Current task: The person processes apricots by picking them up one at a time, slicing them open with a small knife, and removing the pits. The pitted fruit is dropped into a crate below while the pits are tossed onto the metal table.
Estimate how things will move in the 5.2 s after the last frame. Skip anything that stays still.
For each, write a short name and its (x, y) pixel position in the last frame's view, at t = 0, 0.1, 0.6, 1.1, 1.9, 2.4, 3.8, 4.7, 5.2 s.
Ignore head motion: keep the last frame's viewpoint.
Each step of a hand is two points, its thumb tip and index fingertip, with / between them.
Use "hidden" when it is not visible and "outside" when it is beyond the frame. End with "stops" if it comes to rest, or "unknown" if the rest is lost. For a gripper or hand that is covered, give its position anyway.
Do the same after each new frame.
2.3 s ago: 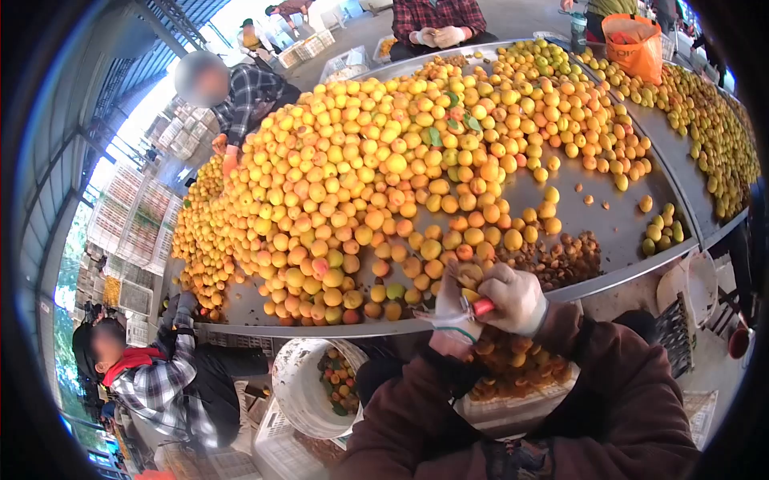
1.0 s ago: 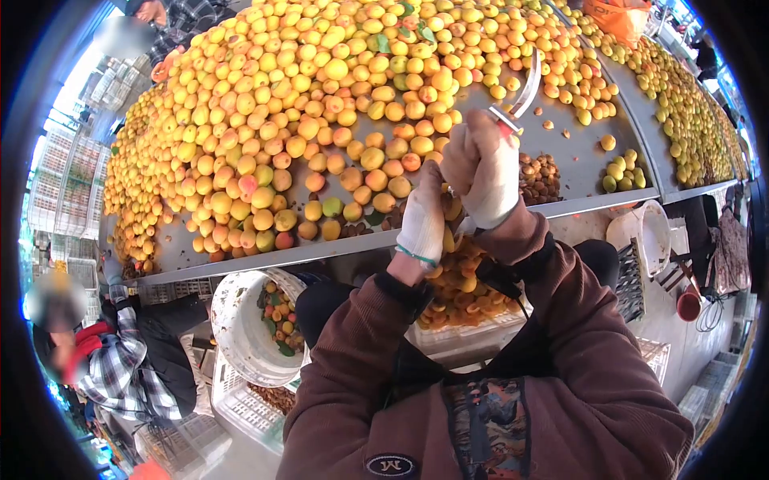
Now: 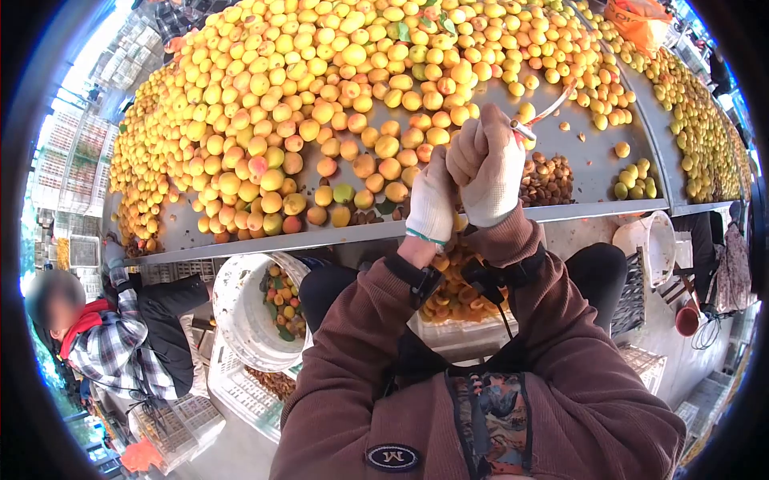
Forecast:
red-handled curved knife: (526, 125) (525, 129) (523, 117) (447, 189) (421, 133) (476, 136) (506, 203) (483, 198) (497, 193)
yellow apricot: hidden hidden hidden hidden hidden (447, 154) (488, 186) (477, 187) (496, 183)
left hand: (455, 157)/(457, 157) (458, 158)/(457, 150) (445, 147)/(462, 153) (428, 140)/(446, 147) (513, 251)/(502, 236) (428, 148)/(459, 145) (492, 190)/(480, 168) (454, 174)/(479, 180) (487, 176)/(505, 174)
right hand: (493, 103)/(491, 147) (487, 108)/(487, 151) (498, 100)/(495, 138) (446, 192)/(455, 171) (435, 140)/(436, 121) (460, 165)/(460, 141) (510, 225)/(508, 226) (490, 221)/(494, 185) (497, 215)/(500, 188)

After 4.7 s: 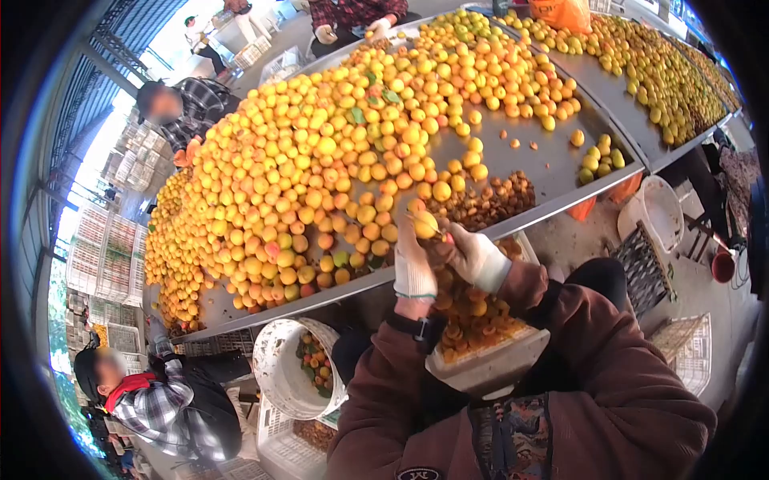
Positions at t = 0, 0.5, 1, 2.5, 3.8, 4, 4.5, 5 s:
yellow apricot: (424, 224) (423, 216) (423, 218) (430, 241) stops
left hand: (400, 220)/(427, 218) (408, 213)/(435, 206) (407, 211)/(428, 203) (438, 225)/(448, 234) (439, 234)/(446, 243) (426, 227)/(440, 237) (427, 233)/(443, 244) (437, 245)/(444, 242)
right hand: (445, 248)/(441, 219) (439, 240)/(441, 219) (435, 242)/(438, 226) (440, 256)/(430, 260) (444, 264)/(429, 250) (440, 259)/(429, 258) (441, 266)/(427, 252) (445, 260)/(439, 271)

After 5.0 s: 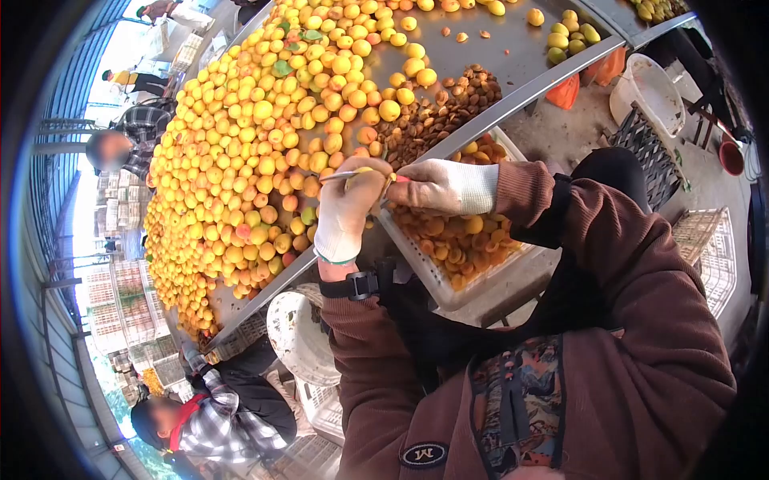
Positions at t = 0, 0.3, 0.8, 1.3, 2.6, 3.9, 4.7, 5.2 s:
red-handled curved knife: (370, 174) (377, 182) (375, 180) (376, 182) (395, 113) (385, 130) (387, 172) (407, 127)
left hand: (377, 176)/(386, 169) (352, 169)/(383, 179) (365, 169)/(380, 165) (341, 169)/(377, 176) (328, 163)/(369, 162) (373, 152)/(394, 147) (406, 166)/(426, 172) (388, 154)/(402, 143)
right hand: (390, 191)/(394, 203) (381, 202)/(370, 193) (381, 203)/(383, 201) (381, 201)/(380, 193) (399, 136)/(392, 131) (386, 146)/(401, 143) (402, 176)/(411, 165) (402, 142)/(407, 144)

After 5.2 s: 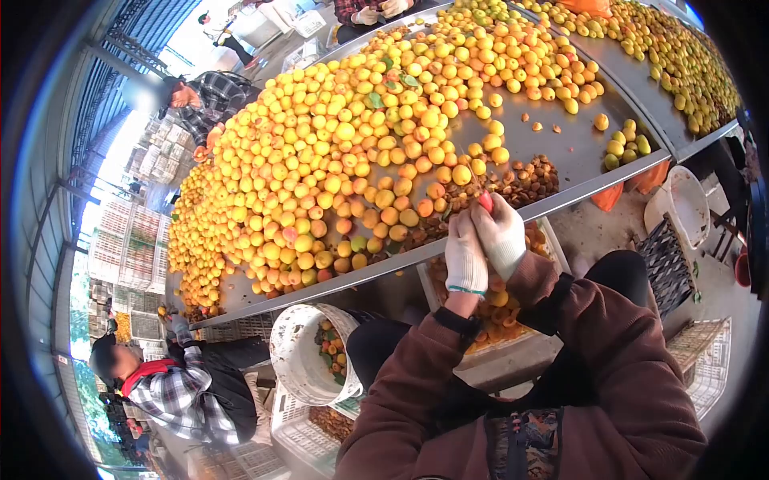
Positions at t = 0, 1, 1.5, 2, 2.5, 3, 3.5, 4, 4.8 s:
red-handled curved knife: (482, 196) (509, 161) (520, 179) (475, 229) (468, 207) (543, 137) (570, 126) (437, 174) (435, 169)
yellow apricot: hidden (471, 243) (496, 253) (481, 253) (468, 253) (478, 251) hidden hidden hidden
left hand: (459, 213)/(473, 207) (451, 222)/(482, 231) (484, 225)/(503, 231) (482, 243)/(494, 241) (456, 213)/(479, 227) (469, 226)/(488, 243) (492, 255)/(492, 251) (347, 209)/(358, 202) (415, 194)/(433, 185)
right hand: (475, 207)/(477, 210) (486, 179)/(490, 187) (488, 177)/(494, 196) (450, 240)/(459, 237) (459, 220)/(469, 211) (526, 140)/(513, 153) (558, 129)/(544, 138) (435, 189)/(447, 182) (433, 181)/(435, 195)

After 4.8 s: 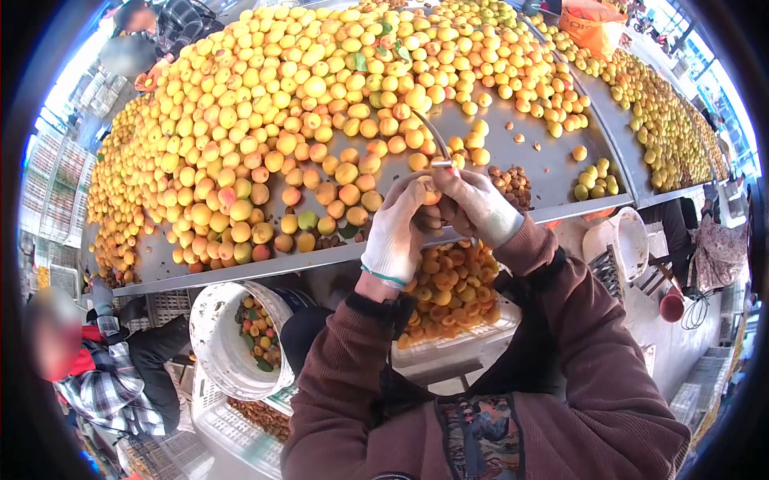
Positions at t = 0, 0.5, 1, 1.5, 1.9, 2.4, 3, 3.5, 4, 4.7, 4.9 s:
red-handled curved knife: (443, 161) (459, 189) (447, 198) (439, 194) (428, 202) (429, 208) (415, 215) (422, 210) (422, 205) (415, 215) (411, 217)
orange-blushed apricot: (429, 191) (440, 193) (430, 198) (415, 194) (410, 190) (419, 190) (409, 199) (410, 196) (417, 190) (409, 198) (393, 200)
left hand: (414, 184)/(433, 177) (423, 184)/(445, 183) (421, 189)/(431, 191) (416, 187)/(418, 185) (388, 184)/(406, 171) (408, 185)/(413, 173) (385, 187)/(419, 194) (389, 187)/(409, 178) (413, 185)/(420, 177) (385, 187)/(421, 200) (364, 184)/(409, 199)
right hand: (443, 175)/(430, 188) (466, 203)/(449, 210) (443, 207)/(430, 210) (446, 213)/(453, 208) (433, 223)/(423, 195) (429, 224)/(424, 221) (420, 233)/(431, 203) (419, 231)/(422, 201) (422, 225)/(423, 201) (418, 234)/(428, 210) (417, 237)/(430, 217)

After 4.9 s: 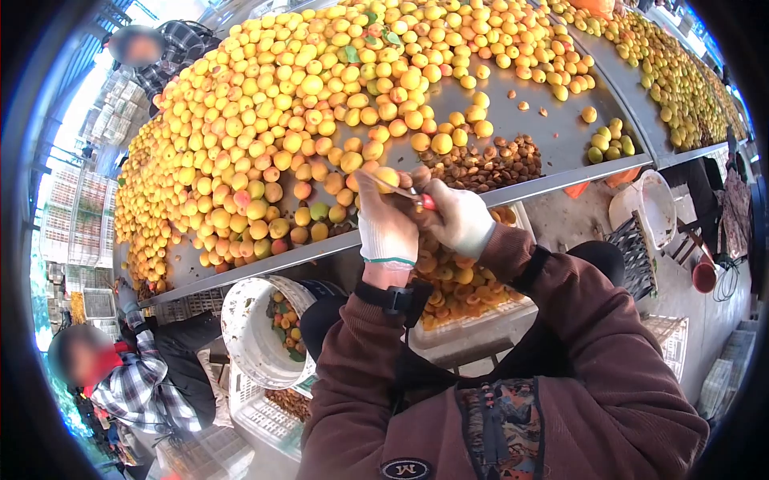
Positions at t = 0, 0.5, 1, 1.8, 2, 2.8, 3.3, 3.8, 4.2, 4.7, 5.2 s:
red-handled curved knife: (410, 196) (437, 152) (429, 184) (418, 255) (461, 167) (450, 172) (459, 152) (466, 151) (459, 164) (443, 129) (366, 129)
orange-blushed apricot: (384, 180) hidden hidden (437, 207) (430, 200) (416, 187) (437, 186) (438, 185) (439, 185) hidden hidden
left hand: (354, 169)/(400, 177) (417, 175)/(439, 178) (438, 194)/(457, 216) (430, 196)/(445, 198) (411, 185)/(440, 192) (395, 174)/(418, 171) (423, 177)/(441, 175) (450, 177)/(445, 184) (420, 168)/(432, 166) (479, 212)/(480, 206) (438, 175)/(450, 180)
right hand: (417, 214)/(429, 194) (431, 169)/(442, 174) (431, 206)/(444, 198) (435, 246)/(441, 234) (448, 185)/(452, 181) (441, 198)/(447, 182) (451, 171)/(437, 174) (450, 168)/(445, 165) (444, 179)/(443, 172) (434, 146)/(443, 145) (378, 137)/(372, 121)

